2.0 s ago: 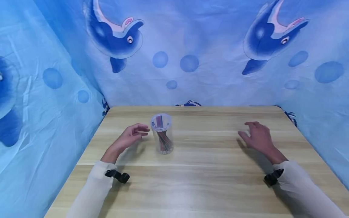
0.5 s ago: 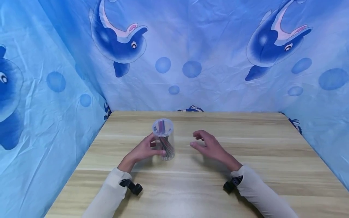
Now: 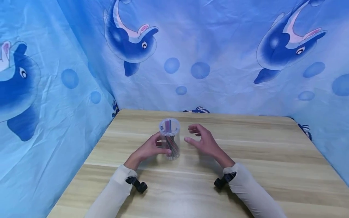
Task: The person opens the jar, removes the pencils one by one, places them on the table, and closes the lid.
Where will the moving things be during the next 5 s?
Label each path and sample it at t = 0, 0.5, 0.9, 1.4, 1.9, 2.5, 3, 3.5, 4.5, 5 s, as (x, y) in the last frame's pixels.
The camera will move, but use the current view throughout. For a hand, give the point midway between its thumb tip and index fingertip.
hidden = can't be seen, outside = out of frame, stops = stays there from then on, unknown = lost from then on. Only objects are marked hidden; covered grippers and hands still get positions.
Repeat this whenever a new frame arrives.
right hand: (184, 133) (176, 131) (168, 128) (168, 128) (167, 127) (167, 127) (167, 127) (167, 126) (166, 128) (164, 128)

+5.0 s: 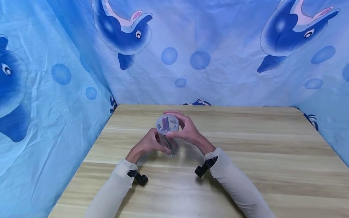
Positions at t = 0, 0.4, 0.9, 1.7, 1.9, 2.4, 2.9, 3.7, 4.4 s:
right hand: (162, 124) (162, 123) (163, 123) (161, 124) (162, 124) (166, 124) (166, 123) (171, 117) (169, 124)

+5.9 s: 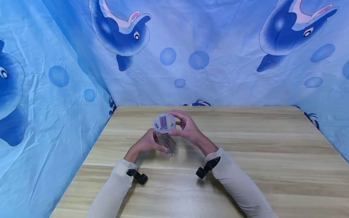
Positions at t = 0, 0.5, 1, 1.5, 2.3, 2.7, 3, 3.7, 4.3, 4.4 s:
round clear plastic lid: (165, 122) (164, 122) (165, 122) (165, 122) (166, 122) (165, 122) (165, 122) (165, 121) (172, 113) (173, 112)
right hand: (164, 121) (166, 121) (165, 120) (165, 122) (165, 121) (167, 120) (166, 117) (165, 117) (171, 112) (172, 112)

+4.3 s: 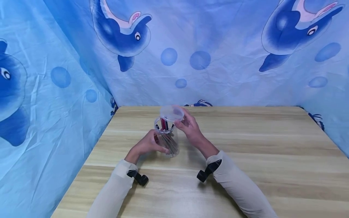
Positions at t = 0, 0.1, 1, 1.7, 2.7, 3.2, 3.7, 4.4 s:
round clear plastic lid: (172, 113) (173, 113) (184, 158) (183, 171) (181, 171) stops
right hand: (171, 113) (172, 112) (182, 156) (182, 171) (179, 172) (179, 171) (181, 154) (175, 124)

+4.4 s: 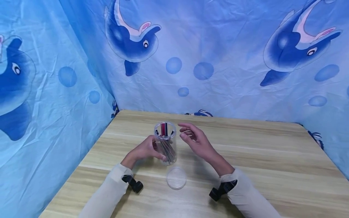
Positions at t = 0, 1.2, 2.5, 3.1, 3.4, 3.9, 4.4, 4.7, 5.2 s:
black pencil: hidden hidden hidden (169, 135) (170, 135) (170, 137) (172, 133) (173, 129) (175, 128)
right hand: (176, 130) (166, 132) (168, 134) (168, 133) (168, 133) (169, 132) (174, 121) (179, 116) (185, 111)

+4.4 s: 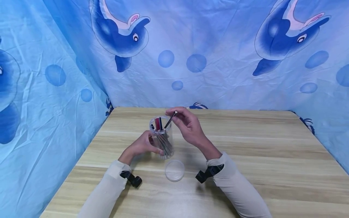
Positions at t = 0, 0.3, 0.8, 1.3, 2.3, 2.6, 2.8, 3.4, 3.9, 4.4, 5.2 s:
black pencil: (165, 128) (166, 123) (169, 122) (175, 118) (198, 106) (199, 107) (197, 109) (191, 120) (189, 135) (190, 150) (186, 152)
right hand: (168, 115) (172, 109) (178, 104) (187, 102) (218, 92) (218, 89) (211, 89) (197, 97) (188, 115) (186, 129) (184, 133)

